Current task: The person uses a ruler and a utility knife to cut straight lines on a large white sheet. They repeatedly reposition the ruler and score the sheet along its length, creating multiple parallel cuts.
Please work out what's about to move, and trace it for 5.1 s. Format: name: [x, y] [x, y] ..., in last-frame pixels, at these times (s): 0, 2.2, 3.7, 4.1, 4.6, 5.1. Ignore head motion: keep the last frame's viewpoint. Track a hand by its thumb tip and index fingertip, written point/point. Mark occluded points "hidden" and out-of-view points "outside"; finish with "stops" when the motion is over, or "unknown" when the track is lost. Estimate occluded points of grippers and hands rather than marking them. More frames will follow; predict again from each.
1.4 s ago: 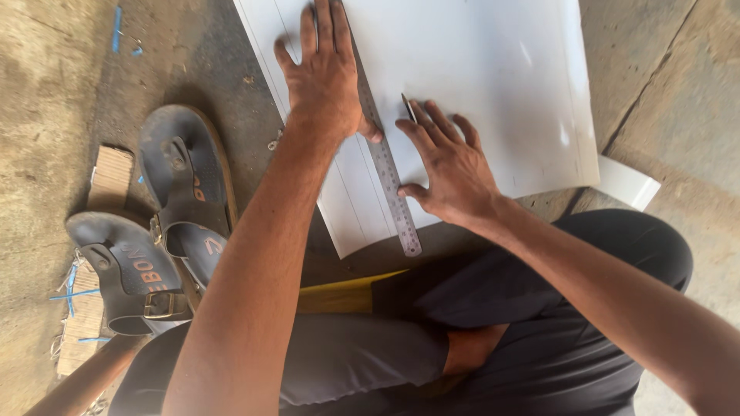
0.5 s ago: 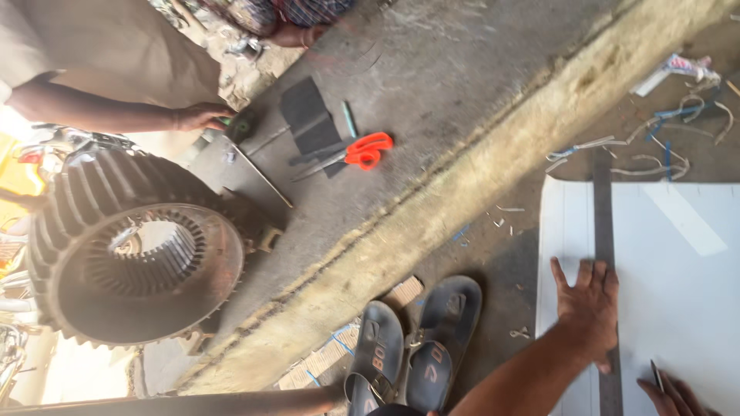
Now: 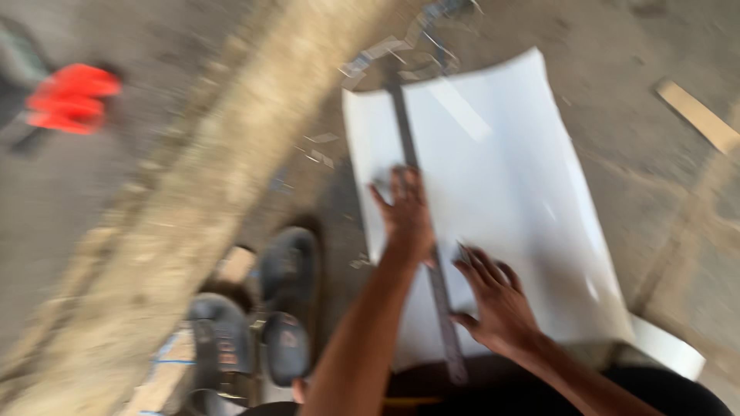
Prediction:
slim metal scoring knife: [465, 253] hidden hidden [473, 355] [469, 328] [465, 299]
left hand: [431, 264]/[415, 176] [421, 237]/[415, 174] [414, 230]/[417, 171] stops

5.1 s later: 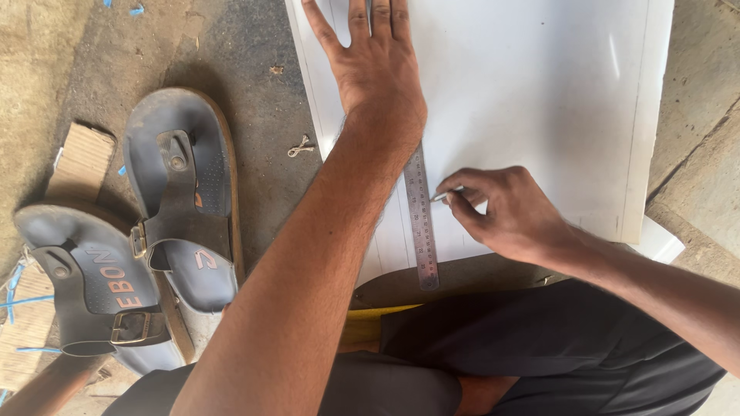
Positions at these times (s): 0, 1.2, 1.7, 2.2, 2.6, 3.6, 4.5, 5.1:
long steel ruler: [404, 67] [398, 63] [399, 57] [391, 48] [392, 44] [458, 63] [458, 63] [424, 45]
slim metal scoring knife: [446, 194] hidden hidden hidden hidden [539, 73] [512, 73] [512, 73]
large white sheet: [488, 64] [488, 64] [488, 64] [488, 64] [488, 64] [484, 67] [451, 34] [456, 52]
left hand: [375, 94]/outside [382, 101]/outside [386, 109]/outside [393, 129]/outside [399, 145]/outside [312, 192]/[312, 76] [384, 127]/[382, 73] [439, 147]/[441, 36]

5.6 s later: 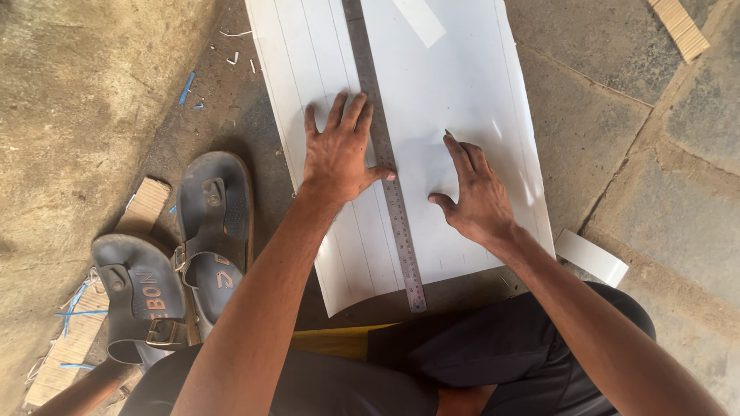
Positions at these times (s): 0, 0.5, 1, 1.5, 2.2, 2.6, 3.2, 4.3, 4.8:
long steel ruler: [379, 127] [376, 131] [374, 134] [373, 134] [375, 134] [375, 136] [382, 162] [395, 200] [395, 199]
slim metal scoring knife: [450, 136] [451, 134] [450, 168] [439, 182] [442, 169] [429, 171] [428, 168] hidden hidden
left hand: [392, 185]/[365, 105] [386, 191]/[363, 103] [385, 193]/[361, 100] [383, 193]/[360, 97] [387, 192]/[361, 96] [386, 191]/[362, 96] [388, 184]/[361, 147] unknown
right hand: [432, 202]/[452, 138] [432, 201]/[453, 133] [454, 169]/[445, 162] [454, 188]/[429, 179] [448, 176]/[441, 168] [401, 248]/[421, 164] [404, 247]/[422, 167] [410, 244]/[424, 175] [409, 244]/[424, 175]

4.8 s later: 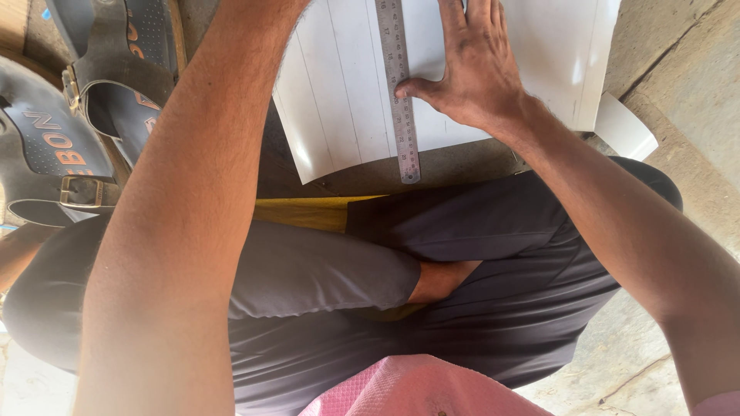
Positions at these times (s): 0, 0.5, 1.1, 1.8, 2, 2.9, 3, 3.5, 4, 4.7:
long steel ruler: [391, 23] outside outside outside outside outside stops

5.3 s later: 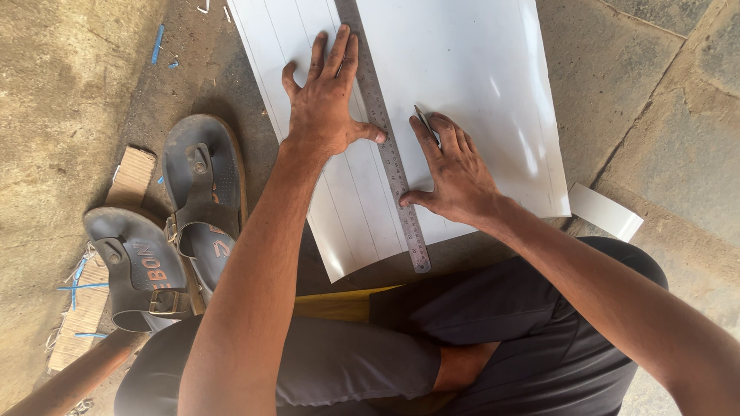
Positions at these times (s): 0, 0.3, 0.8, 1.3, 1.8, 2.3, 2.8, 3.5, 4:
long steel ruler: [369, 83] [369, 84] [369, 83] [368, 84] [373, 102] [373, 106] [373, 105] stops
left hand: [382, 147]/[354, 41] [383, 147]/[355, 41] [381, 148]/[353, 38] [382, 150]/[353, 37] [380, 149]/[360, 62] [380, 145]/[360, 78] [381, 145]/[360, 83] [383, 144]/[359, 63] [382, 145]/[358, 61]

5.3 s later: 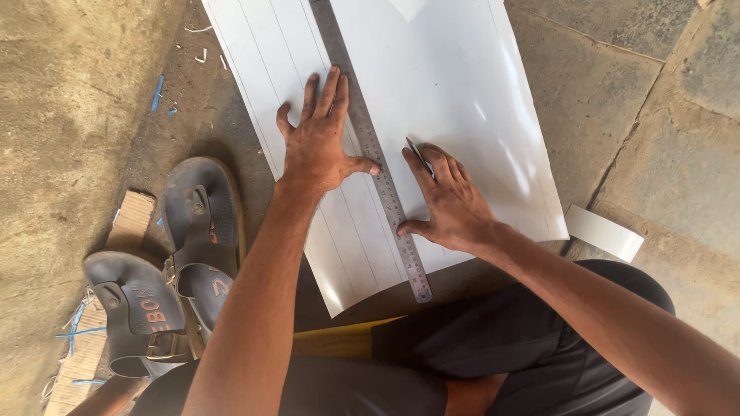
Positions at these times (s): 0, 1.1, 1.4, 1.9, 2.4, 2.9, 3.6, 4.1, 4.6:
long steel ruler: [361, 121] [361, 122] [361, 123] [362, 123] [373, 151] [376, 157] [362, 123] [361, 122] [365, 133]
left hand: [378, 181]/[343, 82] [378, 181]/[343, 84] [380, 179]/[344, 82] [382, 182]/[346, 78] [387, 189]/[356, 107] [386, 183]/[355, 147] [383, 190]/[344, 76] stops

